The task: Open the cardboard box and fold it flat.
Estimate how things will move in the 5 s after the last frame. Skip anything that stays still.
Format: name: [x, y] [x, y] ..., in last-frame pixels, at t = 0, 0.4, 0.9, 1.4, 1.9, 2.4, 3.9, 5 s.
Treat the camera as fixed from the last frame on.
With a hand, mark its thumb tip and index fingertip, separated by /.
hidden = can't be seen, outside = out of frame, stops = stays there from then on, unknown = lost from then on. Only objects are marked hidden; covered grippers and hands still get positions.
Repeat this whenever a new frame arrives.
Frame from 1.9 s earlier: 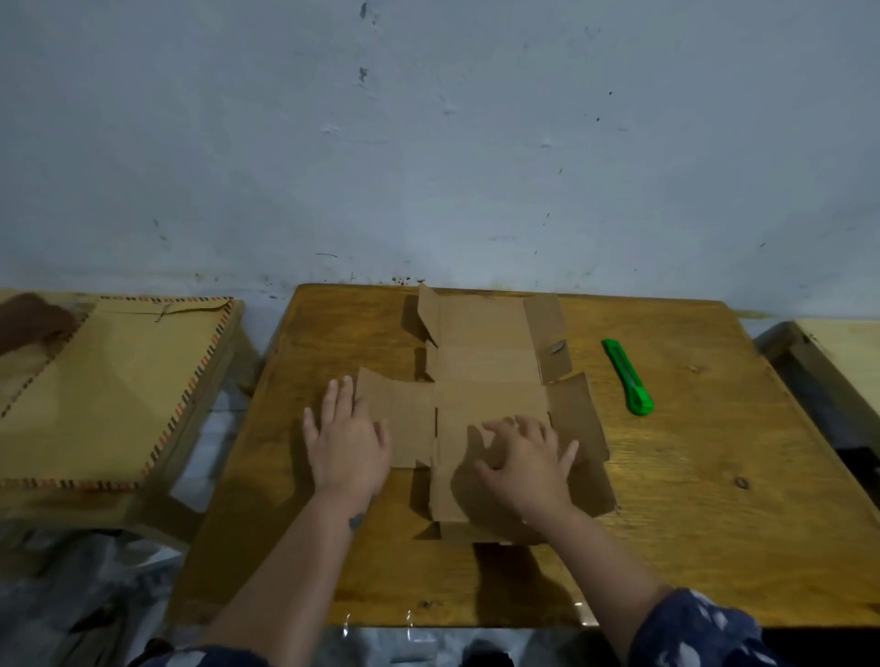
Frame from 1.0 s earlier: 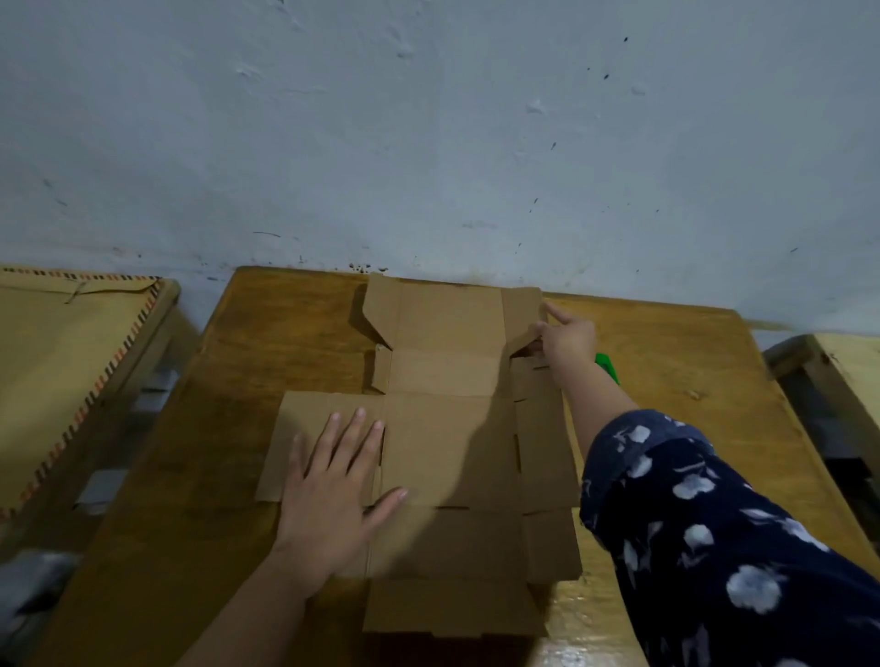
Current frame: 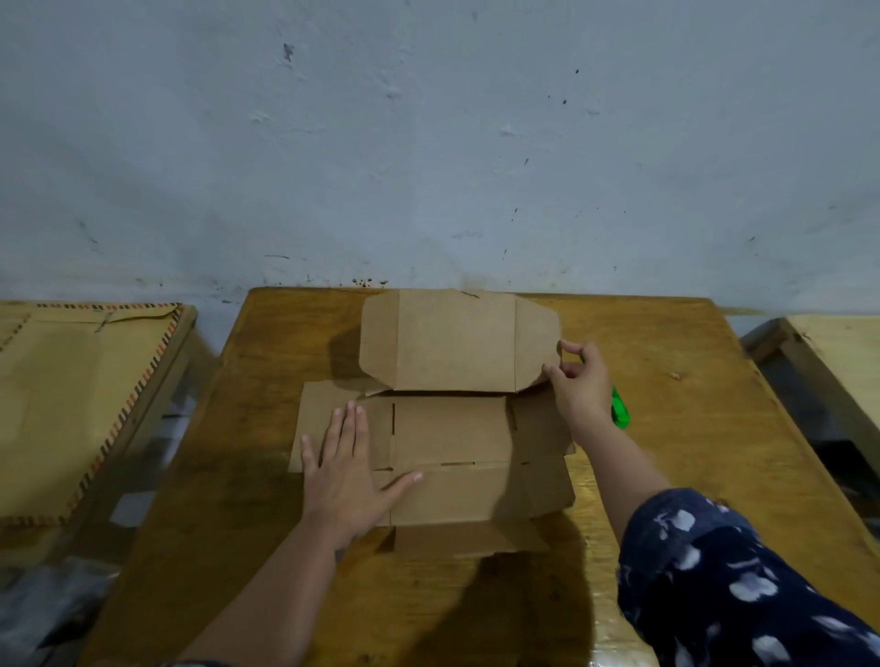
brown cardboard box: [451, 417] [455, 413] [460, 424] [447, 454] [444, 420] [446, 406] [431, 401] [416, 404]
left hand: [421, 466]/[354, 401] [445, 334]/[440, 278] [438, 345]/[455, 308] [456, 389]/[452, 376] [435, 439]/[437, 396] [432, 425]/[434, 380] [447, 432]/[428, 381] [334, 416]/[311, 387]
right hand: [549, 362]/[561, 347] [551, 366]/[563, 353] [533, 322]/[531, 302] [539, 429]/[527, 416] [517, 478]/[507, 458] [514, 478]/[511, 440] [518, 418]/[508, 385] [486, 431]/[485, 393]

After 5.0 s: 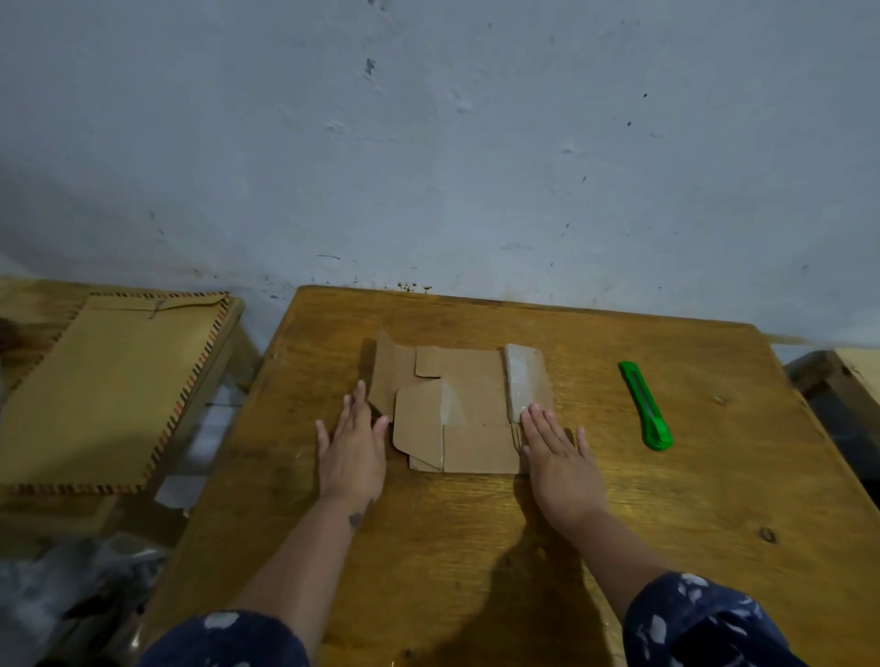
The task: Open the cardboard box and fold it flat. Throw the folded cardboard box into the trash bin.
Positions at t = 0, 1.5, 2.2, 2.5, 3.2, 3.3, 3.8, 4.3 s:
brown cardboard box: [461, 408] [507, 405] [508, 405] [508, 404] [507, 404] [507, 404] [502, 394] [591, 486]
left hand: [381, 413]/[358, 384] [509, 412]/[493, 371] [515, 421]/[499, 382] [510, 423]/[498, 384] [495, 390]/[500, 367] [497, 385]/[479, 356] [491, 383]/[474, 353] [579, 480]/[564, 429]
right hand: [529, 440]/[528, 403] [569, 424]/[559, 400] [534, 429]/[535, 392] [529, 426]/[531, 386] [531, 392]/[529, 371] [533, 392]/[541, 363] [529, 381]/[534, 352] [630, 487]/[643, 430]

